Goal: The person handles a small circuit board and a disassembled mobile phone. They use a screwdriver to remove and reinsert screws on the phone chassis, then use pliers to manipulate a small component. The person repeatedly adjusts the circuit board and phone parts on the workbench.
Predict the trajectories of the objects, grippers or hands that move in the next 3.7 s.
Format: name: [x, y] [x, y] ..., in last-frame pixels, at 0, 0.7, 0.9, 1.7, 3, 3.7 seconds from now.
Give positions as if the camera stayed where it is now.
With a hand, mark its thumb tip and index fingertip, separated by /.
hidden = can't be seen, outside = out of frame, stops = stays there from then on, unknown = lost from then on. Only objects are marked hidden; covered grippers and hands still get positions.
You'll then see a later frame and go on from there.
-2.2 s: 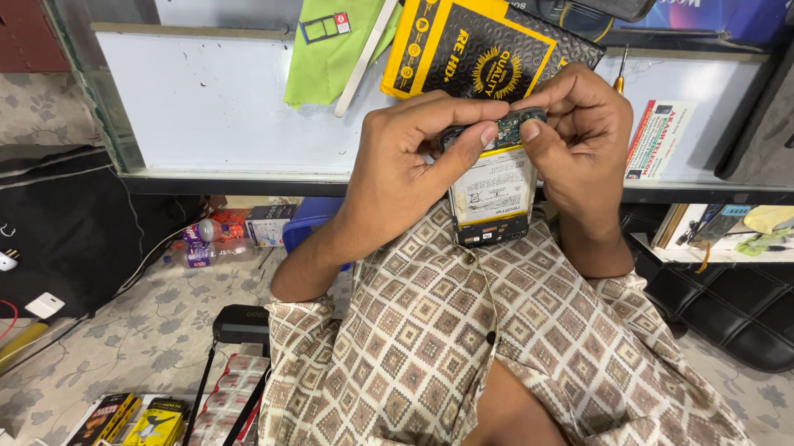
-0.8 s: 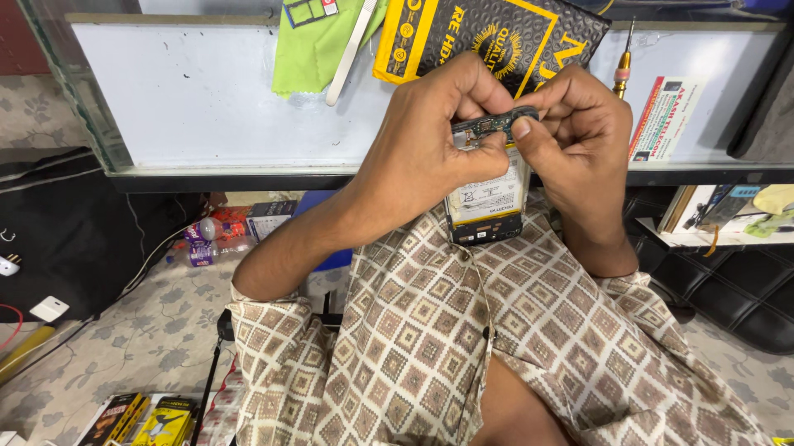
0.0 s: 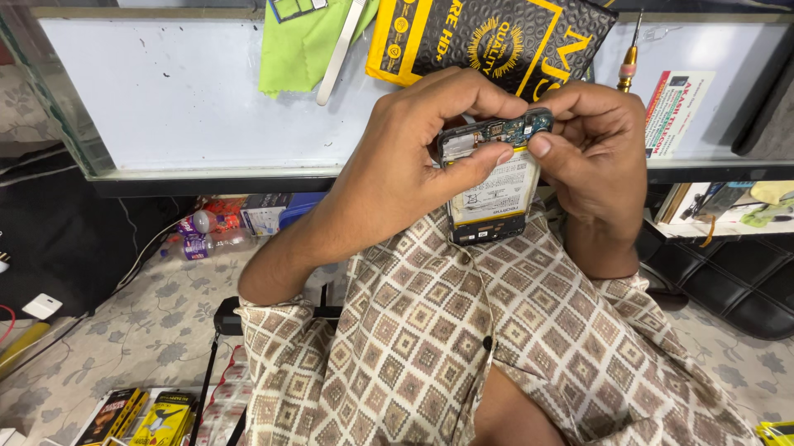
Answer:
opened smartphone with exposed battery: [491, 183] [492, 191] [494, 195] [501, 160] stops
left hand: [503, 153]/[508, 110] [502, 164]/[509, 117] [508, 165]/[513, 119] [514, 177]/[520, 126] [516, 180]/[525, 127] [510, 177]/[512, 128]
right hand: [534, 135]/[537, 121] [527, 136]/[525, 125] [531, 140]/[527, 126] [538, 149]/[537, 140] [536, 158]/[533, 141] [530, 147]/[531, 135]

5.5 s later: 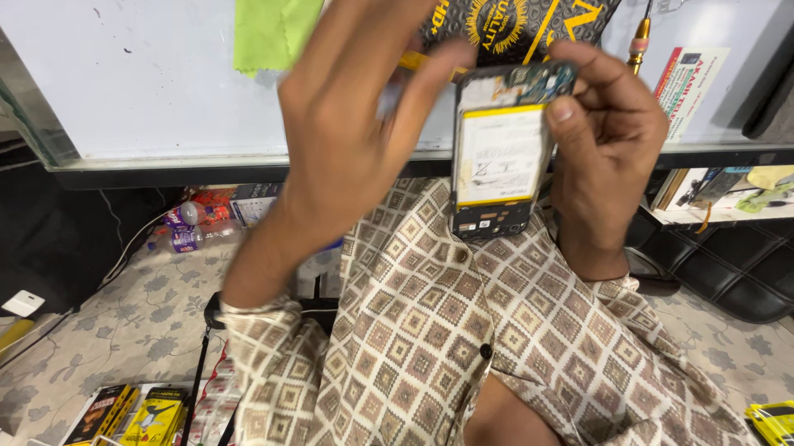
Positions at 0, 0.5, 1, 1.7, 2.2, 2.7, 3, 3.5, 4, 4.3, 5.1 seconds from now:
opened smartphone with exposed battery: [501, 154] [505, 162] [508, 165] [506, 171] [506, 170] [507, 173] [499, 179] [491, 178] [490, 183] [491, 188] [501, 186]
small black plastic board cover: hidden hidden hidden [535, 102] [530, 103] [523, 107] [506, 149] [456, 86] [473, 99] [481, 101] [393, 108]
right hand: [553, 95]/[560, 57] [557, 106]/[562, 61] [555, 110]/[560, 68] [543, 119]/[551, 72] [541, 121]/[549, 73] [542, 126]/[545, 87] [548, 134]/[550, 82] [540, 136]/[543, 90] [538, 140]/[543, 94] [535, 146]/[545, 105] [549, 122]/[568, 118]

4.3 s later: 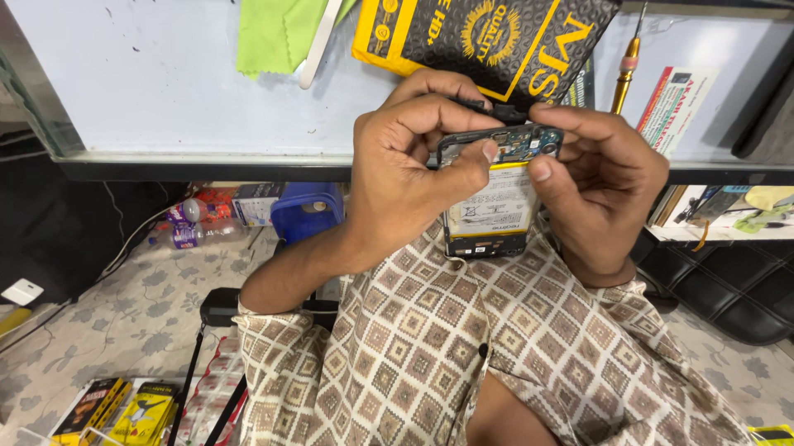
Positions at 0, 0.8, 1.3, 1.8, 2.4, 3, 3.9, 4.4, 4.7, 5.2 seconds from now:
opened smartphone with exposed battery: [494, 195] [503, 193] [499, 194] [497, 187] [494, 188] [491, 191] [486, 192] [679, 123] [528, 106] [503, 120]
small black plastic board cover: [486, 109] [402, 112] [508, 153] [515, 132] [505, 137] [503, 143] [504, 137] [693, 58] [484, 74] [450, 100]
yellow and black padded package: [481, 33] [481, 33] [481, 33] [481, 33] [481, 33] [481, 33] [481, 33] [486, 46] [458, 57] [490, 56]
left hand: [488, 152]/[492, 133] [402, 128]/[397, 80] [486, 183]/[489, 145] [492, 166]/[502, 125] [484, 175]/[483, 103] [452, 155]/[473, 119] [486, 154]/[489, 124] [455, 132]/[447, 71] [447, 155]/[443, 126] [465, 169]/[439, 89]
right hand: [538, 155]/[549, 116] [552, 132]/[571, 128] [556, 125]/[551, 115] [585, 121]/[545, 114] [551, 133]/[548, 117] [548, 143]/[559, 120] [525, 147]/[552, 105] [698, 114]/[739, 61] [562, 95]/[558, 39] [508, 114]/[491, 58]

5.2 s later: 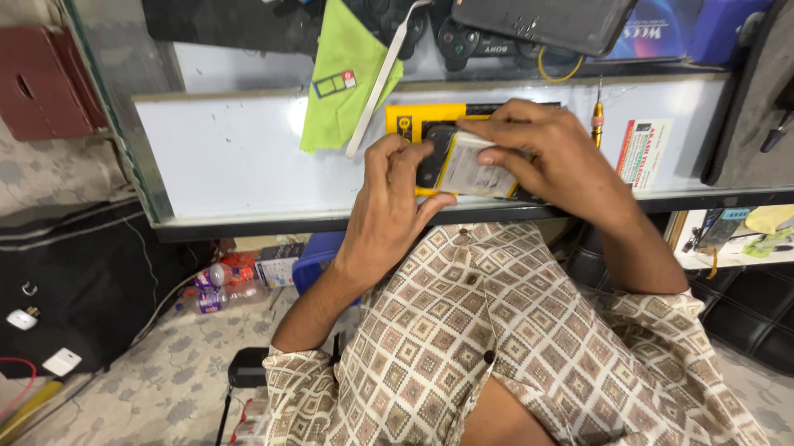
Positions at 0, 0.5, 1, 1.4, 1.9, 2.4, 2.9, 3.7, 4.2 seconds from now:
opened smartphone with exposed battery: [475, 165] [471, 164] [480, 181] [489, 179] [477, 187] stops
small black plastic board cover: [434, 154] [434, 182] [444, 192] [432, 186] [417, 181] [417, 181] [417, 181] [423, 181] [426, 182]
yellow and black padded package: [459, 121] [448, 115] [485, 144] stops
gold precision screwdriver: [597, 128] [597, 128] [597, 128] [584, 136] [637, 125] [613, 130] [617, 143] [532, 155] [491, 144]
left hand: [451, 203]/[425, 146] [458, 209]/[440, 124] [470, 224]/[463, 139] [460, 217]/[455, 134] [499, 54]/[503, 48] [504, 53]/[509, 47] unknown
right hand: [477, 160]/[460, 123] [472, 184]/[468, 125] [484, 229]/[485, 145] [586, 148]/[616, 142] [644, 138]/[645, 137] [618, 142]/[634, 146] [615, 145]/[637, 146] [558, 179]/[561, 168] [479, 168]/[522, 164]

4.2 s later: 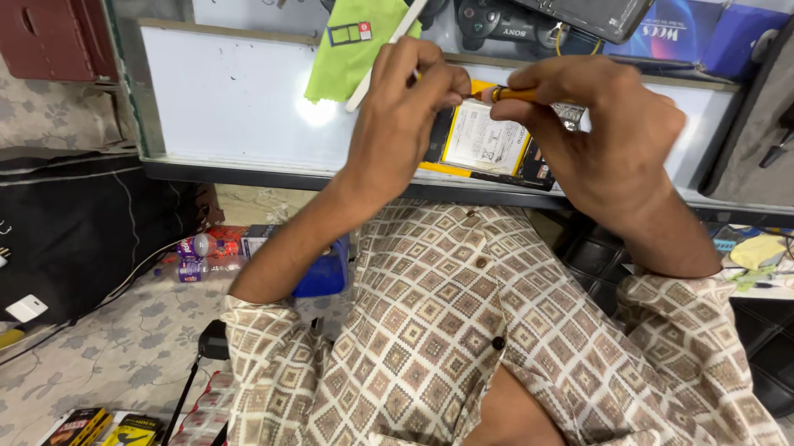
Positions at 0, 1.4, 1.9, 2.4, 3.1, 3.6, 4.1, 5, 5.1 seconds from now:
opened smartphone with exposed battery: [488, 139] [474, 145] [475, 137] [481, 141] [477, 145] [512, 139] [514, 136] [485, 146] [495, 136]
small black plastic board cover: [439, 134] [441, 128] [441, 130] [448, 117] [451, 123] stops
gold precision screwdriver: [511, 94] hidden [448, 95] [470, 95] [483, 102] [554, 57] [634, 6] [474, 110] [504, 92]
left hand: [448, 92]/[456, 78] [465, 181]/[425, 41] [465, 181]/[425, 43] [465, 172]/[445, 124] [461, 169]/[449, 137] [466, 176]/[454, 141] stops
right hand: [501, 101]/[550, 90] [450, 105]/[472, 82] [445, 115]/[458, 84] [455, 112]/[474, 87] [469, 115]/[486, 66] [586, 8]/[604, 10] [542, 41]/[571, 40] [477, 116]/[481, 103] [493, 99]/[503, 100]

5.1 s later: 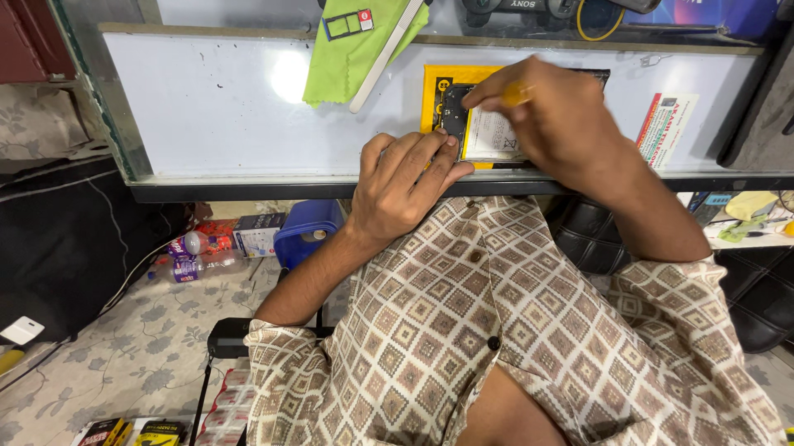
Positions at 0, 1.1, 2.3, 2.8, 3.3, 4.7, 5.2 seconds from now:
small black plastic board cover: [454, 116] [455, 115] [445, 134] [442, 137] stops
gold precision screwdriver: [514, 95] [543, 115] [597, 122] [585, 119] [580, 119] [577, 144] [530, 144]
left hand: [468, 171]/[450, 144] [466, 171]/[448, 142] [438, 135]/[448, 116] [437, 122]/[438, 115] [450, 118]/[440, 110] [470, 128]/[454, 116] [464, 135]/[459, 127]
right hand: [497, 98]/[510, 101] [500, 111]/[581, 101] [559, 114]/[666, 104] [544, 113]/[649, 97] [537, 114]/[642, 94] [541, 136]/[631, 147] [539, 139]/[574, 137]

